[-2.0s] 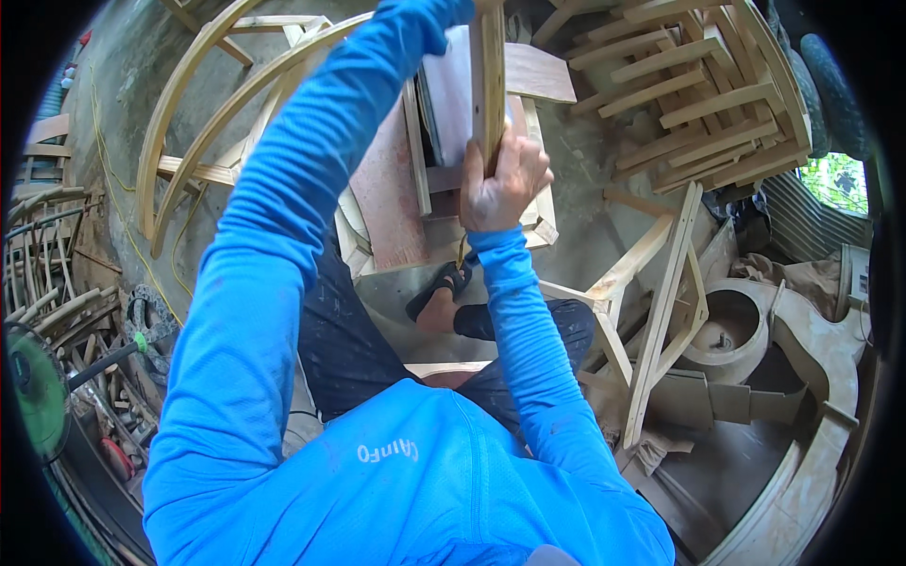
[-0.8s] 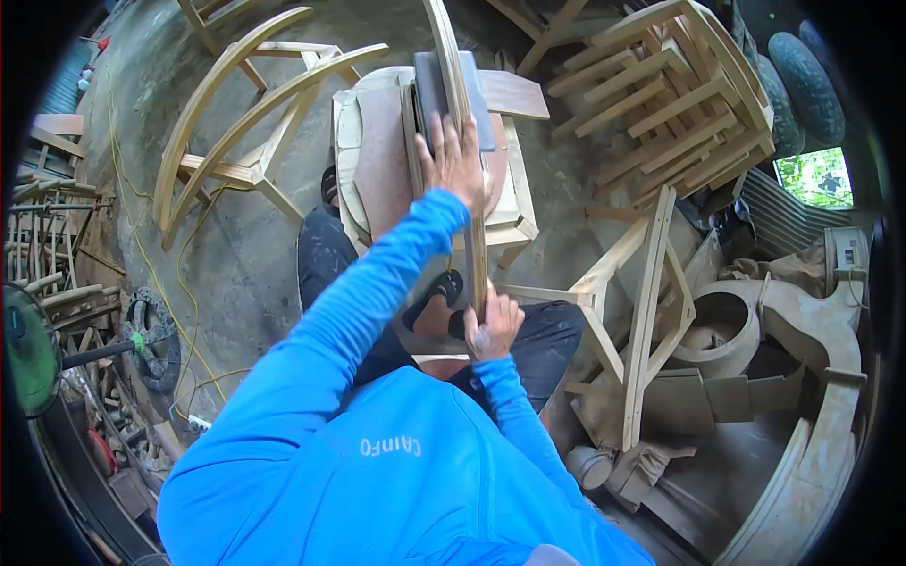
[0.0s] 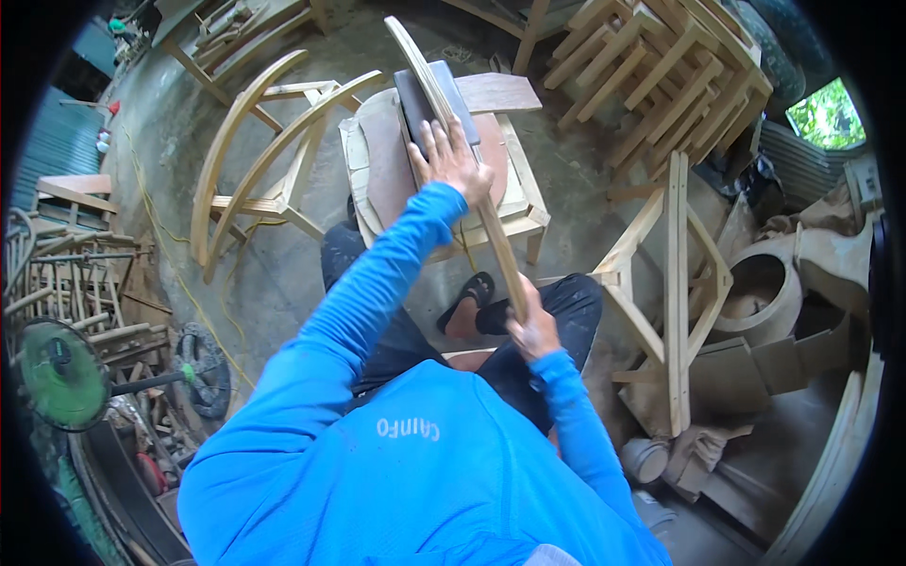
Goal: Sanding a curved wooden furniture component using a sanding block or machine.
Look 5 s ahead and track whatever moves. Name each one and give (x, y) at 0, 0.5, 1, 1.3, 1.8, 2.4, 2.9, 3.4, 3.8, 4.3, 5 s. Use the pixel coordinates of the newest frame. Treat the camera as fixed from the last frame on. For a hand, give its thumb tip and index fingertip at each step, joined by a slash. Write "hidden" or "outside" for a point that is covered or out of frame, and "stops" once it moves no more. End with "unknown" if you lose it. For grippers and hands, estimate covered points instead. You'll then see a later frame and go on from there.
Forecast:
long curved wooden piece: (480, 194) (511, 252) (449, 99) (431, 78) (464, 192) (478, 245) (528, 287) (498, 275) (483, 294) (486, 271) (463, 199)
left hand: (480, 166)/(446, 116) (484, 148)/(445, 103) (437, 65)/(408, 48) (434, 64)/(407, 47) (431, 96)/(391, 67) (321, 131)/(362, 120) (353, 155)/(341, 130) (338, 155)/(332, 141) (443, 166)/(406, 137) (447, 126)/(428, 94) (429, 86)/(412, 61)
right hand: (512, 319)/(521, 273) (563, 430)/(579, 399) (490, 177)/(490, 126) (440, 108)/(443, 75) (561, 391)/(564, 345) (690, 394)/(699, 373) (683, 393)/(690, 372) (659, 379)/(663, 357) (575, 420)/(589, 404) (570, 430)/(591, 402) (569, 373)/(578, 332)

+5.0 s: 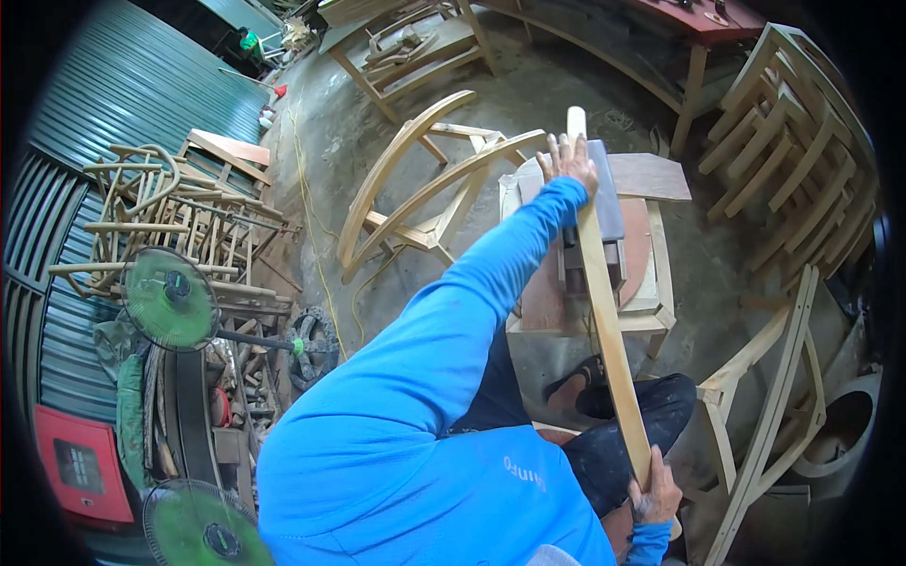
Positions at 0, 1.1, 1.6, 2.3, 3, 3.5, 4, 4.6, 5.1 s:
long curved wooden piece: (600, 290) (596, 350) (592, 290) (593, 183) (597, 297) (579, 179) (562, 128) (589, 229) (565, 150)
left hand: (591, 165)/(577, 135) (599, 231)/(586, 191) (580, 158)/(567, 130) (591, 133)/(576, 109) (598, 227)/(585, 188) (579, 124)/(567, 98) (556, 84)/(549, 77) (593, 184)/(573, 146) (573, 113)/(555, 85)
right hand: (635, 481)/(659, 446) (614, 528)/(642, 501) (627, 469)/(636, 436) (613, 287)/(622, 248) (613, 470)/(639, 435) (613, 336)/(637, 306) (599, 232)/(617, 209) (612, 361)/(633, 334) (579, 258)/(599, 234)

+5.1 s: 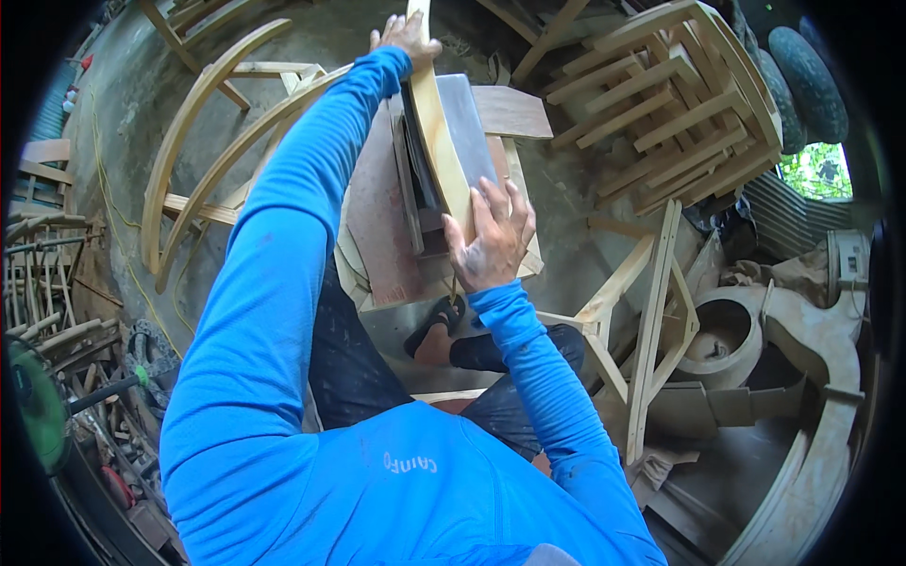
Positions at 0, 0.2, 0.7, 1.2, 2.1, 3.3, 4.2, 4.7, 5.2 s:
long curved wooden piece: (425, 88) (431, 63) (416, 43) (468, 181) (441, 94) (492, 251) (467, 111) (499, 207) (547, 346)
left hand: (434, 43)/(416, 9) (441, 24)/(431, 5) (417, 10)/outside (465, 127)/(441, 83) (445, 58)/(422, 19) (512, 267)/(489, 210) (535, 192)/(522, 148) (503, 230)/(483, 171) (539, 306)/(524, 279)
right hand: (450, 224)/(475, 194) (450, 170)/(476, 143) (444, 125)/(468, 100) (518, 326)/(536, 293) (490, 226)/(511, 186) (554, 416)/(560, 391) (532, 251)/(546, 200) (593, 397)/(606, 346) unknown

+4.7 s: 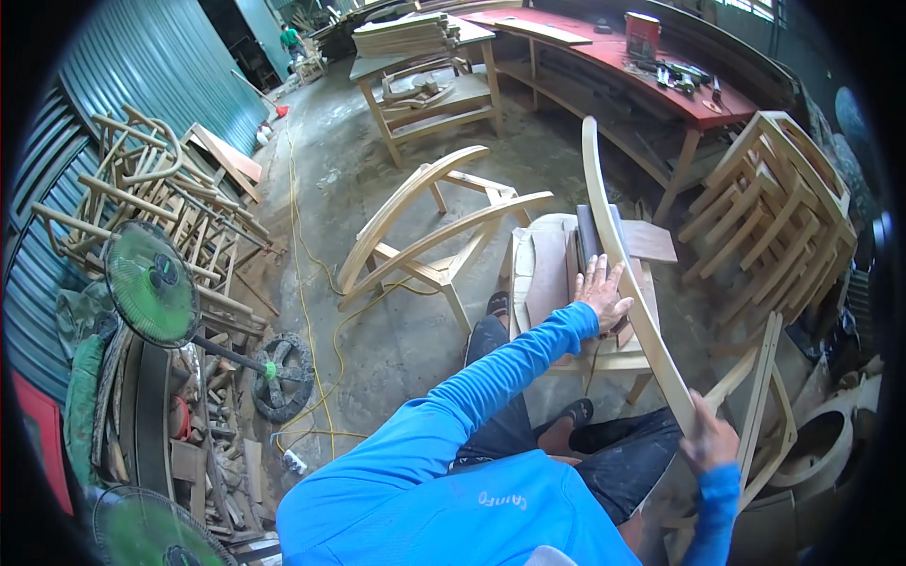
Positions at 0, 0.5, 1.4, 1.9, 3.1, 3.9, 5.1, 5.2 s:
long curved wooden piece: (627, 283) (654, 396) (675, 391) (665, 371) (652, 320) (612, 233) (626, 273) (620, 265)
left hand: (630, 305)/(619, 264) (649, 351)/(641, 344) (636, 291)/(622, 249) (630, 267)/(606, 234) (623, 243)/(595, 208) (569, 173)/(545, 149) (625, 257)/(607, 221) (618, 246)/(599, 210)

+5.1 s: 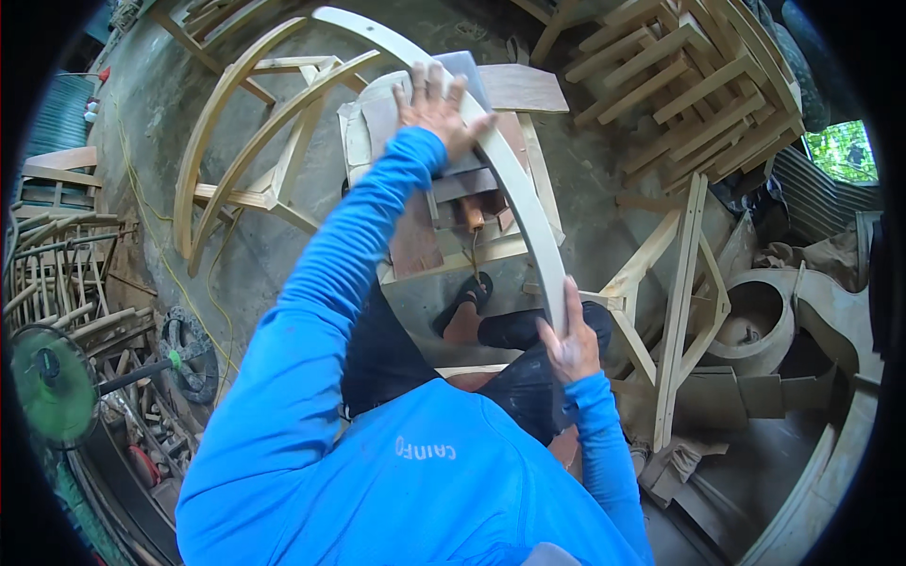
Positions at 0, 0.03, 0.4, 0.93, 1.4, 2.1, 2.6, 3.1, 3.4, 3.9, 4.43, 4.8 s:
long curved wooden piece: (495, 149) (486, 138) (434, 85) (502, 152) (450, 87) (403, 30) (420, 48) (515, 207) (511, 217) outside (513, 306) (488, 339)
left hand: (493, 124)/(460, 78) (481, 109)/(446, 66) (404, 43)/(368, 18) (517, 153)/(481, 102) (455, 68)/(422, 31) (376, 4)/outside (424, 29)/(411, 8) (525, 282)/(555, 229) (506, 235)/(527, 224) unknown
right hand: (543, 328)/(574, 280) (537, 312)/(567, 263) (492, 194)/(512, 146) (535, 359)/(568, 315) (511, 260)/(538, 224) (450, 112)/(470, 81) (494, 182)/(515, 139) (556, 400)/(579, 374) (561, 398)/(583, 381) (567, 378)/(653, 342) (573, 464)/(592, 448) (571, 479)/(585, 460)

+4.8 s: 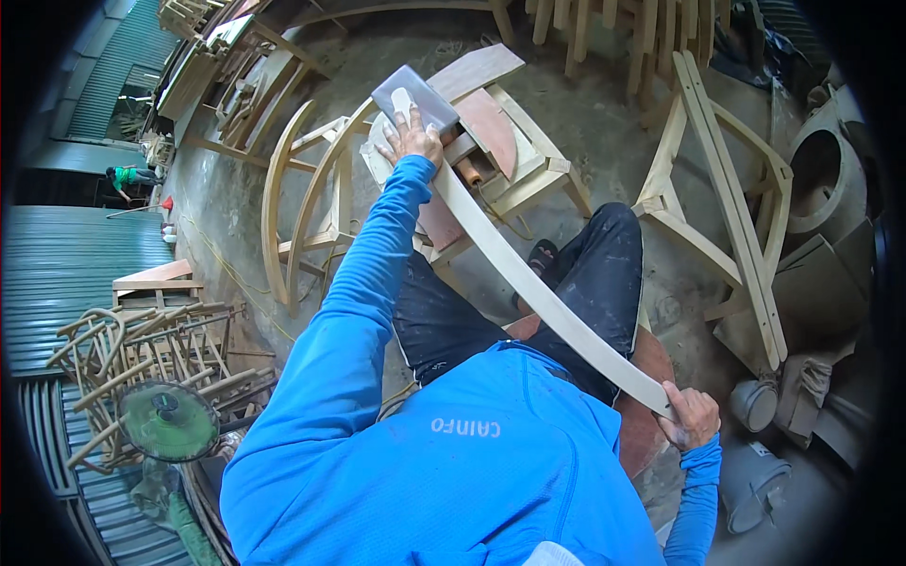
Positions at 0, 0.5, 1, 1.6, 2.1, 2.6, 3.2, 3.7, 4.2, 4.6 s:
long curved wooden piece: (505, 262) (478, 201) (499, 232) (499, 232) (453, 166) (416, 114) (472, 188) (421, 121) (359, 84) (379, 63)
left hand: (435, 129)/(413, 105) (401, 88)/(386, 74) (432, 116)/(413, 96) (431, 119)/(412, 98) (391, 67)/(378, 56) (391, 63)/(376, 50) (463, 154)/(436, 125) (406, 80)/(386, 65) (405, 50)/(404, 42) (375, 38)/(365, 34)
right hand: (663, 414)/(668, 382) (651, 356)/(647, 312) (663, 402)/(667, 363) (666, 398)/(667, 360) (626, 320)/(605, 284) (532, 225)/(511, 183) (577, 317)/(559, 275) (529, 243)/(513, 203) (492, 163)/(467, 138) (431, 117)/(408, 100)

